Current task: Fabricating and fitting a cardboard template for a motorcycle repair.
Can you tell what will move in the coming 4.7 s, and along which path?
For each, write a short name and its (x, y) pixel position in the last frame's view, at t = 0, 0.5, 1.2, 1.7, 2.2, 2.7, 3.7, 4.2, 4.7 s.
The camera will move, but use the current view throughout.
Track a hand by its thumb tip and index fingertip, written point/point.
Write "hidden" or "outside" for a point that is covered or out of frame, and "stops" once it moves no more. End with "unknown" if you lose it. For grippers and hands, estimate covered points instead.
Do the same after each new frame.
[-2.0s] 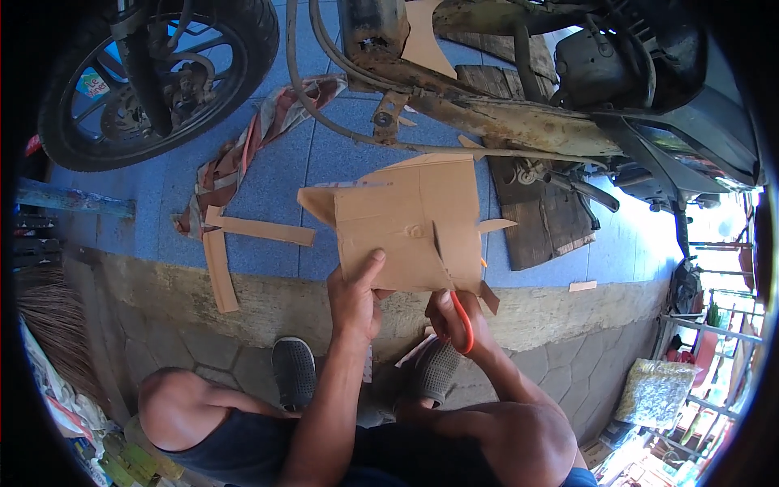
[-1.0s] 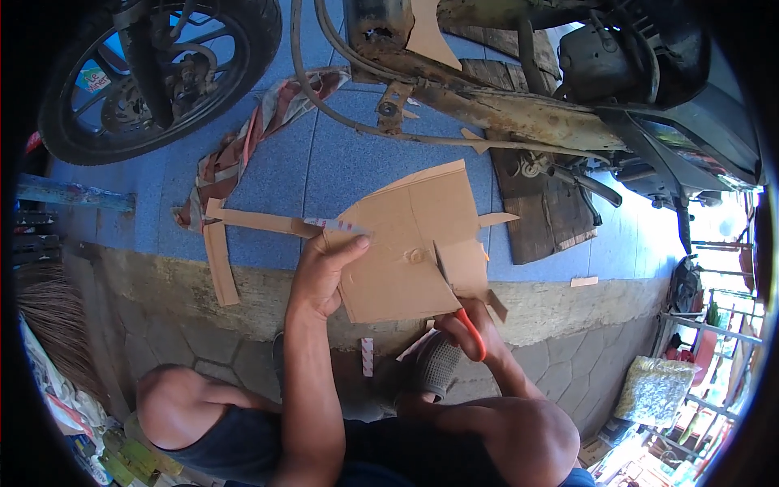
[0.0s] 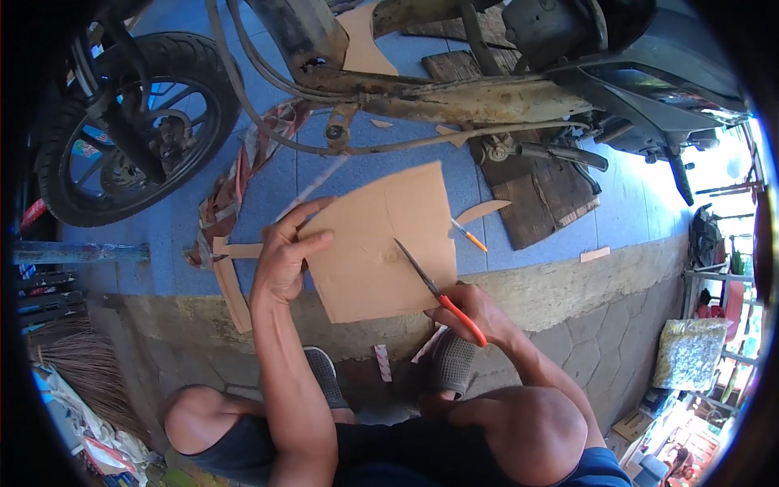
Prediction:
large curved cardboard template: (368, 256) (365, 257) (372, 266) (371, 266) (374, 268) (382, 270) (427, 294) (431, 293) (435, 298)
orange-handled scissors: (439, 296) (437, 294) (443, 297) (437, 290) (450, 298) (452, 305) (430, 214) (422, 205) (427, 203)
wide cardboard offcut strip: hidden hidden hidden (434, 222) (434, 223) (438, 223) (464, 219) (452, 210) (456, 209)
L-shaped pointed cardboard scrap: (292, 209) (293, 215) (295, 223) (290, 231) (296, 230) (299, 239) (329, 266) (330, 263) (376, 270)
narrow cardboard strip: hidden hidden hidden (483, 289) (489, 284) (493, 288) (507, 261) (489, 234) (487, 244)
left hand: (326, 228)/(325, 201) (363, 200)/(357, 217) (372, 195)/(363, 221) (366, 194)/(361, 221) (366, 195)/(367, 223) (375, 199)/(367, 226) (405, 220)/(405, 246) (406, 219)/(411, 244) (407, 219)/(415, 246)
right hand: (430, 313)/(441, 312) (427, 311)/(432, 305) (432, 311)/(436, 305) (429, 313)/(430, 310) (433, 311)/(433, 314) (437, 305)/(437, 304) (427, 281)/(430, 275) (421, 273)/(426, 267) (420, 269)/(421, 266)

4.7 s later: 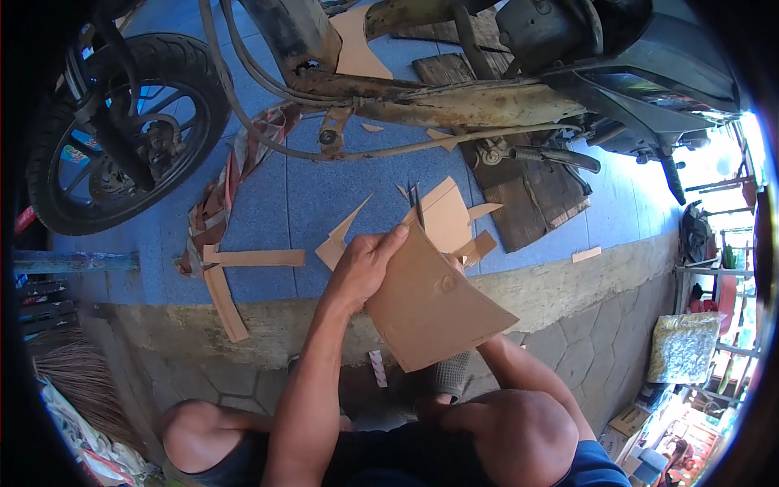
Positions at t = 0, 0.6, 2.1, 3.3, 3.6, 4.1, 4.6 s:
large curved cardboard template: (428, 304) (340, 260) (335, 69) hidden hidden hidden hidden
orange-handled scissors: (417, 209) (405, 283) stops
wide cardboard offcut strip: (447, 214) (423, 216) stops
narrow cardboard strip: (477, 248) (453, 266) stops
left hand: (399, 226)/(406, 253) (309, 233)/(318, 229) (271, 99)/(288, 94) (285, 87)/(305, 80) (295, 83)/(317, 76) (299, 71)/(316, 58) (286, 84)/(316, 71)
right hand: (413, 276)/(412, 272) (412, 287)/(426, 269) (364, 125)/(355, 125) (388, 110)/(373, 104) (404, 112)/(387, 105) (420, 104)/(398, 95) (394, 112)/(380, 109)

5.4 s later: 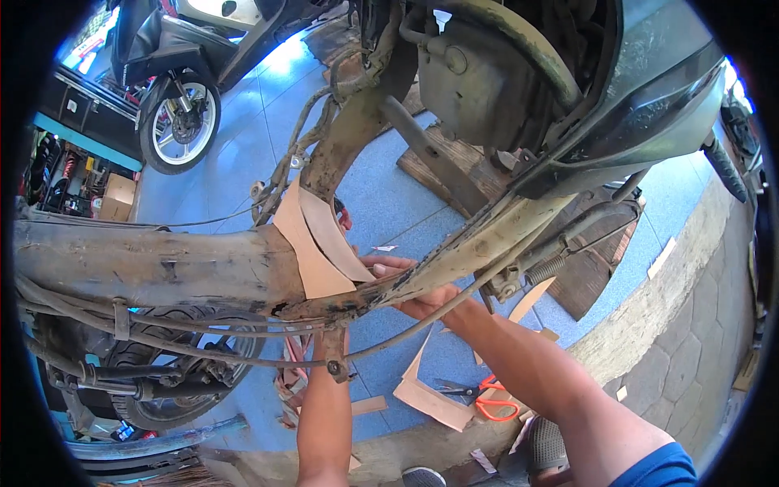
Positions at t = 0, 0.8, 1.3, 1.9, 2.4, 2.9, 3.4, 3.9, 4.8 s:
large curved cardboard template: (329, 234) (332, 233) (347, 213) (335, 205) (326, 199) (329, 213) (327, 214) hidden hidden
left hand: (298, 290)/(320, 264) (295, 275)/(312, 250) (359, 284)/(342, 256) (283, 259)/(292, 242) (283, 273)/(301, 237) (298, 278)/(312, 255) (284, 290)/(306, 260) (294, 277)/(304, 251) (298, 260)/(308, 223)
right hand: (381, 265)/(361, 261) (383, 268)/(364, 268) (412, 257)/(393, 258) (406, 304)/(392, 273) (396, 290)/(385, 284) (395, 288)/(385, 281) (400, 325)/(399, 316) (532, 447)/(533, 429) outside

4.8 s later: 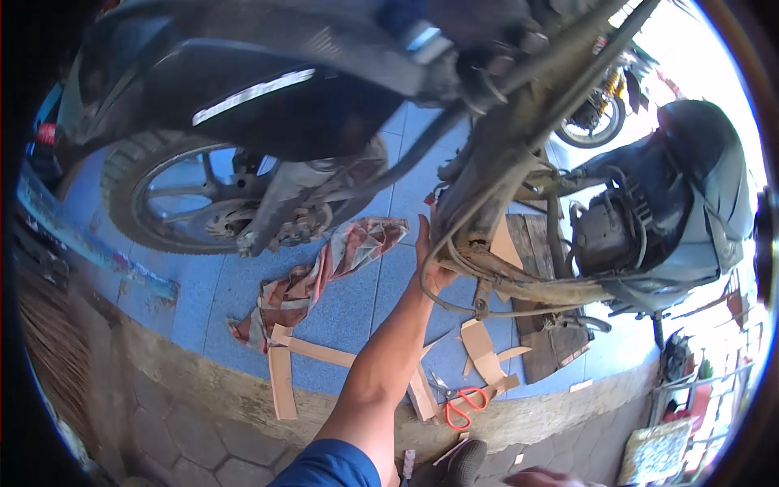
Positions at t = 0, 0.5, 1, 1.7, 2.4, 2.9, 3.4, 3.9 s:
right hand: outside/(511, 486) outside/(496, 455) (497, 485)/(494, 449) outside/(492, 451) (497, 485)/(494, 449) outside/(495, 450) outside/(495, 451) outside/(499, 452)

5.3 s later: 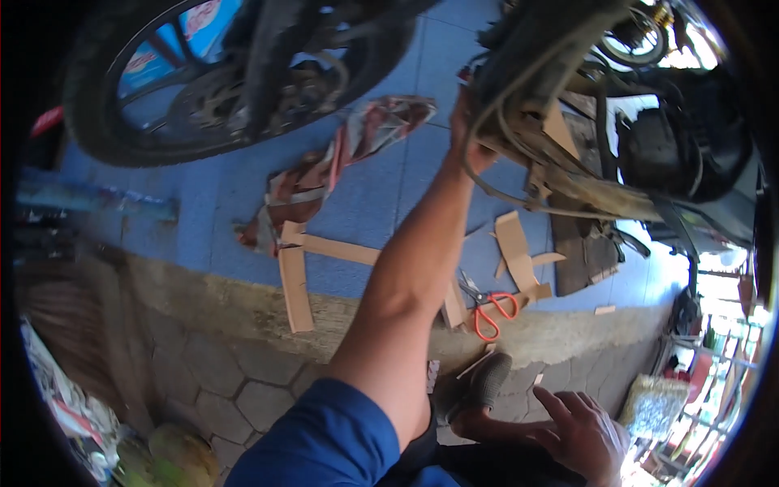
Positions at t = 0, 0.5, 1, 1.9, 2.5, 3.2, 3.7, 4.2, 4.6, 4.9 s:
large curved cardboard template: hidden hidden hidden (407, 182) (391, 190) (361, 183) stops
wide cardboard offcut strip: (515, 251) (515, 251) (515, 251) (515, 251) (499, 251) (474, 228) (457, 184) (454, 131) (457, 116) (444, 120)
narrow cardboard strip: (523, 298) (523, 298) (523, 298) (511, 311) (500, 322) (477, 306) (484, 322) (443, 323) stops
left hand: (462, 84)/(500, 80) (455, 82)/(489, 79) (443, 90)/(478, 85) (392, 160)/(392, 151) (378, 159)/(365, 143) (463, 196)/(463, 176) (440, 136)/(439, 125) (448, 72)/(455, 69) (445, 92)/(440, 79) (443, 93)/(438, 78)
right hand: (535, 436)/(541, 393) (531, 428)/(538, 387) (534, 432)/(538, 393) (500, 272)/(520, 251) (518, 272)/(519, 265) (496, 285)/(507, 260) (507, 298)/(510, 294) (469, 192)/(466, 188) (465, 175)/(458, 176) (458, 176)/(448, 180)

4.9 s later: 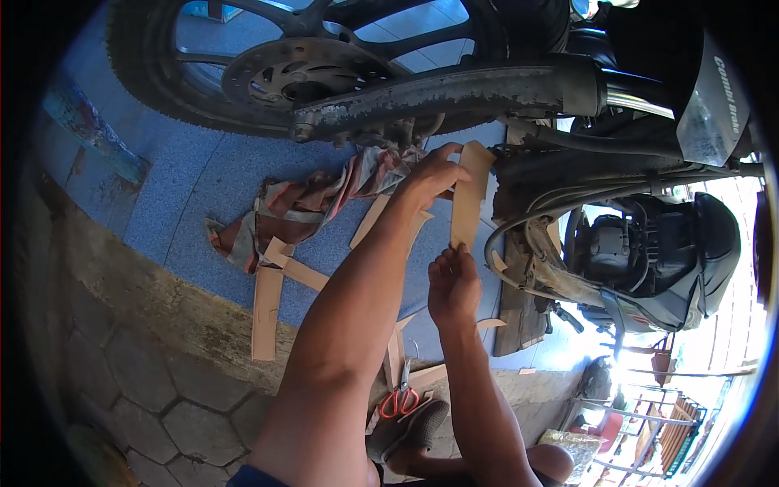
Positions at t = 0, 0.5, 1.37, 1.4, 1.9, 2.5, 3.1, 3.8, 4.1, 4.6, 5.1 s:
wide cardboard offcut strip: (470, 195) (495, 194) (508, 198) (508, 197) (476, 196) (491, 192) (516, 163) (512, 163) (515, 165) (525, 161) hidden
left hand: (478, 172)/(472, 154) (494, 171)/(490, 162) (502, 181)/(498, 175) (502, 180)/(498, 175) (506, 179)/(494, 181) (485, 204)/(490, 185) (499, 184)/(504, 163) (501, 210)/(505, 167) (507, 229)/(505, 164) (513, 217)/(509, 160) (491, 215)/(490, 177)
right hand: (469, 247)/(458, 248) (484, 246)/(484, 247) (491, 258)/(486, 250) (491, 258)/(487, 250) (457, 240)/(446, 244) (514, 192)/(516, 175) (544, 193)/(529, 170) (528, 205)/(527, 184) (532, 205)/(528, 182) (528, 197)/(521, 167) (489, 187)/(492, 175)

